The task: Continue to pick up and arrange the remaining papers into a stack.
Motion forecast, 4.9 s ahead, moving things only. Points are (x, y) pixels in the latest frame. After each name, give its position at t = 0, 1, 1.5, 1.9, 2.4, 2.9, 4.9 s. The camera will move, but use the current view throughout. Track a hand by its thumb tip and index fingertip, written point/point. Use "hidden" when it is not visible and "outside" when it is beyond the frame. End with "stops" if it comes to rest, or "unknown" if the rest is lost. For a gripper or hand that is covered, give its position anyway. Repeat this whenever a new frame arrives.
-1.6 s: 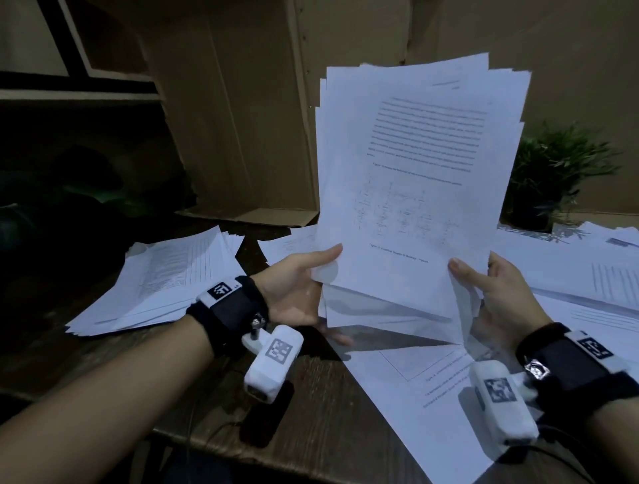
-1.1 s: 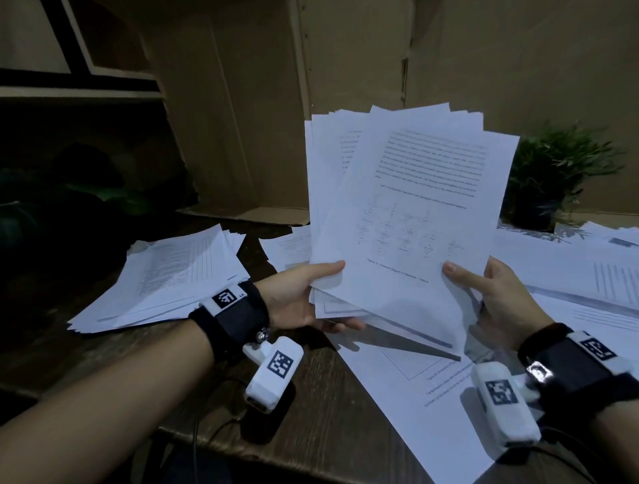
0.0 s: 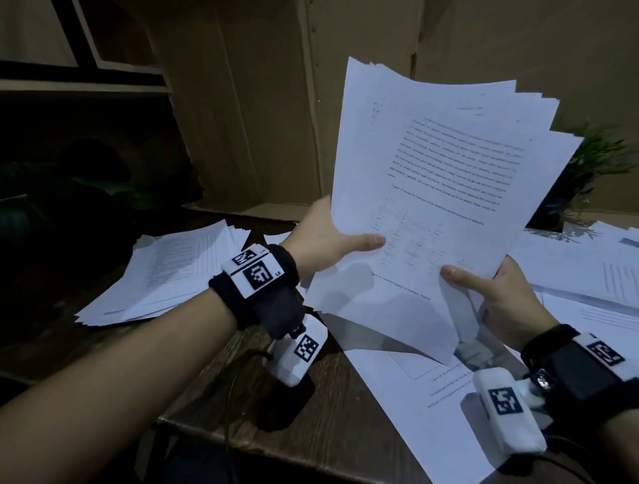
stack of printed papers: (434, 205) (234, 239) (194, 246) (190, 255) (186, 266) (190, 266) (176, 266)
right hand: (446, 268)/(443, 239) (440, 279)/(416, 265) (434, 293)/(418, 282) (438, 290)/(419, 283) (436, 287)/(418, 284) stops

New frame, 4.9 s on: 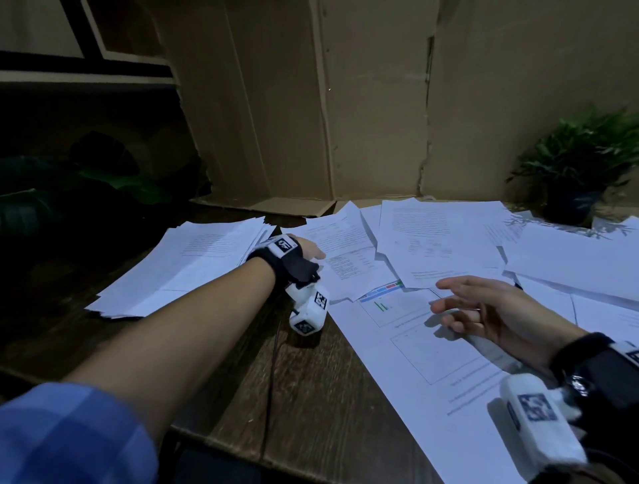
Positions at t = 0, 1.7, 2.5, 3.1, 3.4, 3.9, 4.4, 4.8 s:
sheet with two tables and text: hidden (343, 249) (344, 270) (390, 233) (443, 290) (459, 276) (447, 277) (445, 278)
sheet of dense text: hidden hidden hidden hidden (332, 237) (340, 253) (338, 247) (306, 208)
right hand: (454, 287)/(438, 288) (452, 286)/(438, 288) (454, 287)/(439, 289) (474, 246)/(437, 259) (486, 276)/(472, 271) (493, 282)/(482, 261) (488, 278)/(480, 262) (484, 273)/(484, 258)

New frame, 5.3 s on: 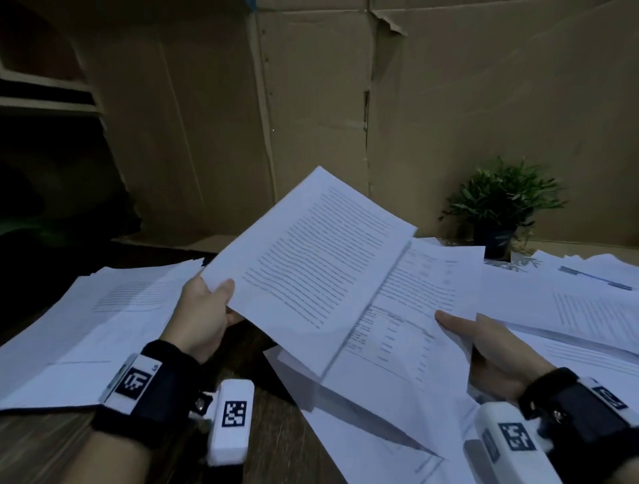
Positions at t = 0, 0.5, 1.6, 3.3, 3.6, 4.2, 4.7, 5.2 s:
sheet with two tables and text: (404, 334) hidden (223, 245) hidden hidden hidden hidden hidden
sheet of dense text: (312, 264) (400, 331) (301, 302) (208, 260) (207, 261) (211, 259) (234, 261) (199, 213)
sheet with small table and paragraph: (384, 274) (384, 274) hidden (374, 271) (375, 259) (378, 231) (381, 204) (260, 294)
left hand: (233, 278)/(245, 259) (306, 351)/(326, 315) (263, 288)/(277, 278) (208, 290)/(216, 290) (209, 291)/(210, 290) (215, 290)/(214, 288) (228, 287)/(230, 275) (216, 231)/(252, 230)
right hand: (438, 312)/(422, 299) (484, 272)/(429, 286) (367, 298)/(348, 283) (397, 292)/(413, 292) unknown

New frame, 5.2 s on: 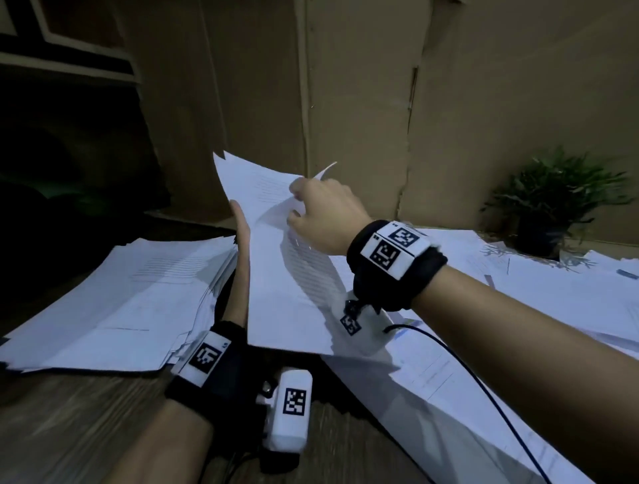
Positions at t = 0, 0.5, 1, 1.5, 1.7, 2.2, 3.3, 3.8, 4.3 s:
sheet of dense text: (250, 185) (250, 208) hidden hidden hidden hidden hidden hidden hidden
sheet with small table and paragraph: (305, 274) (305, 257) (314, 257) (298, 253) (233, 234) (221, 228) (244, 232) (244, 232) (249, 236)
sheet with three-box diagram: (411, 308) (411, 308) (411, 308) (411, 308) (411, 308) (411, 308) (404, 265) (412, 268) (408, 255)
left hand: (264, 206)/(298, 207) (287, 243)/(274, 229) (267, 250)/(276, 248) (272, 274)/(268, 261) (237, 268)/(222, 259) (239, 265)/(228, 260) (253, 265)/(242, 261) (256, 265)/(246, 260) (259, 266)/(249, 259)
right hand: (296, 209)/(298, 201) (285, 237)/(275, 188) (351, 249)/(362, 259) (377, 238)/(373, 232) (420, 248)/(415, 243) (417, 299)/(426, 279) (445, 307)/(430, 279) (434, 295)/(426, 272) (373, 305)/(395, 283)

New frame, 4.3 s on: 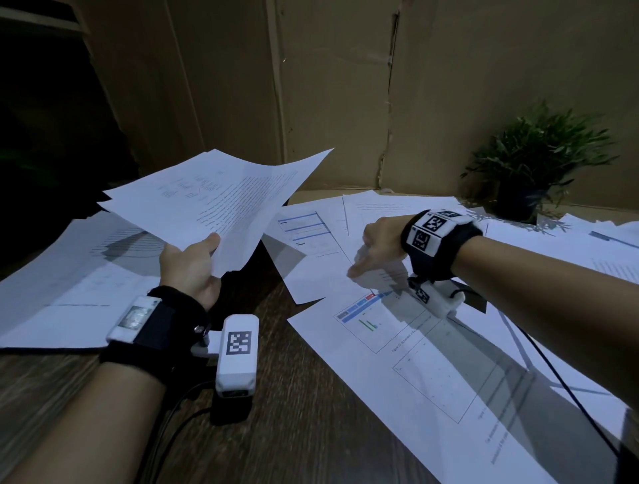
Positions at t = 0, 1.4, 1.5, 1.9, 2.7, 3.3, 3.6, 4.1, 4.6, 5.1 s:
sheet with small table and paragraph: (215, 203) (215, 204) (219, 202) (222, 202) (230, 202) (256, 258) hidden hidden hidden hidden
sheet with three-box diagram: (384, 220) (382, 208) (394, 189) (428, 181) (410, 139) (346, 176) (318, 224) (330, 246) (314, 223) (183, 194)
left hand: (226, 235)/(216, 228) (224, 237)/(213, 229) (223, 238)/(212, 231) (222, 236)/(206, 227) (223, 237)/(211, 221) (231, 230)/(238, 221) unknown
right hand: (349, 272)/(373, 250) (403, 209)/(395, 204) (420, 181)/(413, 180) (455, 159)/(461, 172) (455, 140)/(422, 135) (377, 70)/(369, 55) (380, 154)/(373, 154) (380, 155)/(376, 157) (420, 181)/(410, 166) (395, 241)/(403, 246)

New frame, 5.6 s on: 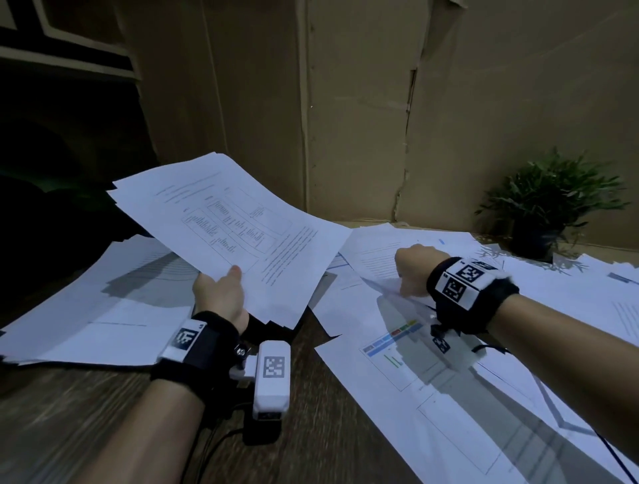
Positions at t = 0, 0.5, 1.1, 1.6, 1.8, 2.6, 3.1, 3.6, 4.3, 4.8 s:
sheet with three-box diagram: (232, 232) (242, 230) (221, 218) (241, 154) hidden hidden hidden hidden hidden hidden
sheet of text paragraphs: (379, 257) (405, 234) (415, 196) (343, 229) (351, 260) (252, 234) (260, 245) (271, 251) (236, 245) (244, 247)
sheet with blue-lined table: (344, 299) (344, 299) (344, 299) (344, 299) (344, 299) (344, 299) (344, 299) (344, 299) (380, 277) (378, 279)
left hand: (238, 266)/(228, 262) (237, 266)/(230, 256) (230, 260)/(224, 247) (263, 246)/(278, 253) (312, 267)/(321, 263) (245, 262)/(234, 253) (247, 272)/(242, 272) (254, 274)/(250, 269) (227, 271)/(226, 278) (239, 276)/(234, 274)
right hand: (407, 283)/(410, 278) (466, 209)/(460, 213) (429, 169)/(423, 173) (406, 156)/(397, 145) (400, 203)/(396, 189) (447, 255)/(435, 256) (443, 311)/(437, 287) (445, 293)/(438, 275) (399, 289)/(436, 290) (407, 288)/(415, 284)

